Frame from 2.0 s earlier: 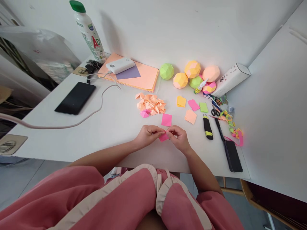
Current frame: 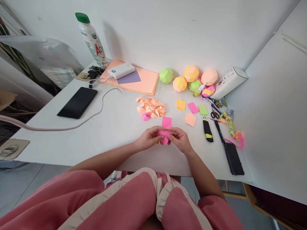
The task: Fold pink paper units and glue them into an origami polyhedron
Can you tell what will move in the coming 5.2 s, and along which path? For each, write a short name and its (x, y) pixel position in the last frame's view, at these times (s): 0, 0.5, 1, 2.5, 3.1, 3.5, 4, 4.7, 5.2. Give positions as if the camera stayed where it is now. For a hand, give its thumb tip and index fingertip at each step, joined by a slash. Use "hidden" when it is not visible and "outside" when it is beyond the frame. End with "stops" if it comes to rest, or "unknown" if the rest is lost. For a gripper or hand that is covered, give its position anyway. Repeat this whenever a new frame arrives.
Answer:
left hand: (165, 136)/(167, 131) (165, 137)/(167, 132) (165, 137)/(167, 132) (165, 136)/(165, 131) (165, 137)/(167, 137) stops
right hand: (168, 136)/(167, 131) (168, 137)/(167, 132) (168, 138)/(167, 134) (166, 139)/(164, 134) (167, 137)/(166, 136) stops

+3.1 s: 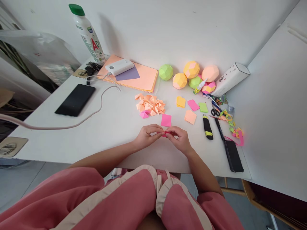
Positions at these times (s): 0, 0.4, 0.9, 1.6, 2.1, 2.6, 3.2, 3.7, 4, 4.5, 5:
pink paper origami unit: (164, 134) (166, 134) (165, 133) (165, 134) (165, 134) (164, 135) (163, 135) (166, 135) (168, 128) (163, 129) (163, 129)
left hand: (164, 134)/(166, 135) (165, 136)/(167, 135) (164, 135)/(168, 135) (164, 135)/(168, 134) (164, 136)/(167, 134) (164, 135)/(165, 136) (163, 136)/(163, 137) (163, 133)/(161, 136) (160, 126)/(159, 134) (163, 128)/(160, 135) (164, 130)/(161, 136)
right hand: (167, 134)/(166, 133) (167, 135)/(165, 135) (168, 135)/(168, 136) (167, 134)/(167, 135) (167, 134)/(167, 134) (166, 135)/(166, 137) (165, 137)/(166, 138) (170, 134)/(172, 136) (173, 131)/(173, 132) (167, 136)/(166, 132) (168, 134)/(167, 132)

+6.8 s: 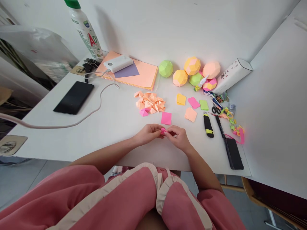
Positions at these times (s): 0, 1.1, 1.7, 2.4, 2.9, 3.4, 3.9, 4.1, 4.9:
left hand: (166, 131)/(166, 131) (166, 133)/(162, 135) (166, 132)/(163, 135) (165, 131)/(160, 134) (164, 127)/(164, 131) (164, 129)/(167, 128) (164, 131)/(168, 130) (165, 134)/(168, 131) (164, 135)/(167, 126)

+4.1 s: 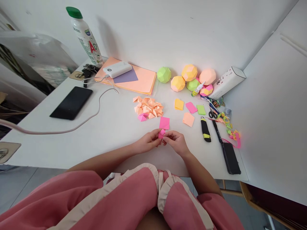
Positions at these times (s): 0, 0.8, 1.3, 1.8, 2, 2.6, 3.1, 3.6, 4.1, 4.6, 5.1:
left hand: (163, 139)/(166, 136) (161, 140)/(165, 131) (160, 141)/(167, 133) (161, 141)/(166, 128) (164, 138)/(162, 139) (161, 130)/(158, 135) (164, 135)/(161, 138) (163, 138)/(164, 138) (163, 137)/(160, 140) (162, 139)/(160, 140) (162, 140)/(157, 141)
right hand: (163, 138)/(164, 138) (164, 141)/(166, 143) (167, 142)/(169, 145) (166, 137)/(165, 134) (166, 136)/(167, 135) (164, 141)/(159, 137) (164, 141)/(161, 142) (165, 139)/(163, 138) (165, 136)/(165, 136) (163, 138)/(164, 139) (169, 138)/(170, 140)

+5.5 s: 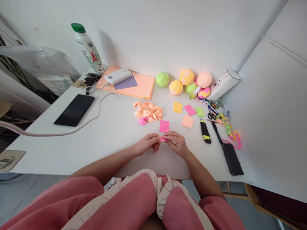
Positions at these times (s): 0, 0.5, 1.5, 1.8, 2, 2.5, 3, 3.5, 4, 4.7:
pink paper origami unit: (163, 139) (164, 138) (162, 138) (162, 136) (160, 135) (144, 121) stops
left hand: (162, 137)/(156, 144) (162, 138)/(160, 139) (161, 136)/(160, 139) (156, 132)/(154, 137) (165, 157)/(154, 162) (167, 165)/(159, 165) (168, 165)/(159, 165) (167, 165)/(159, 165) (166, 165)/(158, 165) (161, 132)/(157, 141)
right hand: (166, 140)/(162, 139) (165, 139)/(163, 140) (166, 139)/(165, 140) (166, 137)/(167, 139) (163, 137)/(163, 138) (145, 126)/(145, 129) (146, 124)/(146, 127) (146, 126)/(146, 126) (163, 132)/(161, 129) (168, 133)/(163, 129)

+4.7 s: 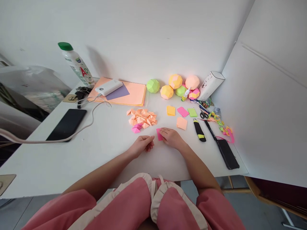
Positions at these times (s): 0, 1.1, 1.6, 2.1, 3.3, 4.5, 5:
pink paper square: (161, 134) (162, 133) (161, 131) (154, 135) (156, 133) (155, 135) (155, 137)
left hand: (156, 135)/(152, 145) (155, 135)/(154, 142) (156, 137)/(156, 131) (153, 134)/(151, 139) stops
right hand: (163, 136)/(158, 133) (162, 138)/(159, 130) (162, 132)/(159, 132) (156, 142)/(153, 137) (158, 137)/(156, 130) (157, 137)/(158, 136) (158, 136)/(158, 132)

